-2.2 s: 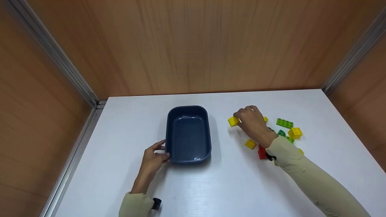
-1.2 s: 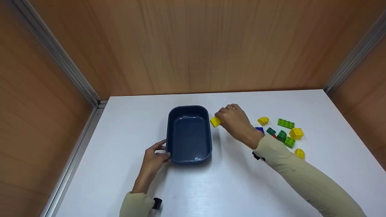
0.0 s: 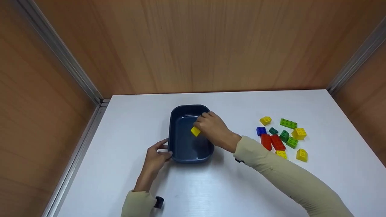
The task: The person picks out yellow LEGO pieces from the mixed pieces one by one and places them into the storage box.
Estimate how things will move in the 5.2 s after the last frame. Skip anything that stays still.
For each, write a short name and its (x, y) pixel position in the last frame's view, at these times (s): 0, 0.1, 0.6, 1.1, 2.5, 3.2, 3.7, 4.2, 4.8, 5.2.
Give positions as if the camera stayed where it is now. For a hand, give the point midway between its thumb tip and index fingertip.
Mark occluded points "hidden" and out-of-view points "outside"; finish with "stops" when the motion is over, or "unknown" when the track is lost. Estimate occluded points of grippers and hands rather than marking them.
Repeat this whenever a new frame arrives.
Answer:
yellow square LEGO brick: (195, 131) (194, 132) (190, 139) (185, 147) (184, 151) stops
right hand: (195, 129) (194, 129) (189, 135) (183, 143) (185, 142) (202, 134) (216, 132) (231, 135) (247, 143) (249, 145)

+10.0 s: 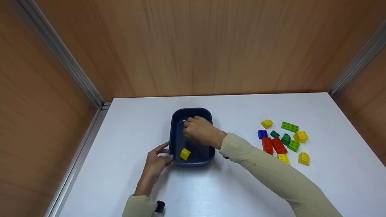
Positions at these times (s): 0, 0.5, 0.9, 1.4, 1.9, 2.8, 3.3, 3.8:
right hand: (184, 135) (182, 134) (179, 136) (179, 136) (179, 137) (181, 140) (183, 135) (195, 132)

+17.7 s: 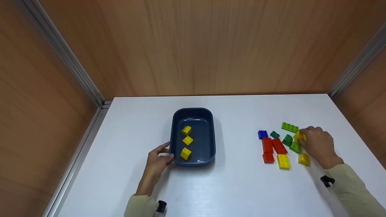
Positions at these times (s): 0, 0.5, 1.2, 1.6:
chunky yellow LEGO brick: (300, 137) (300, 137) (294, 127) (281, 124)
right hand: (296, 136) (296, 136) (290, 127) (277, 124)

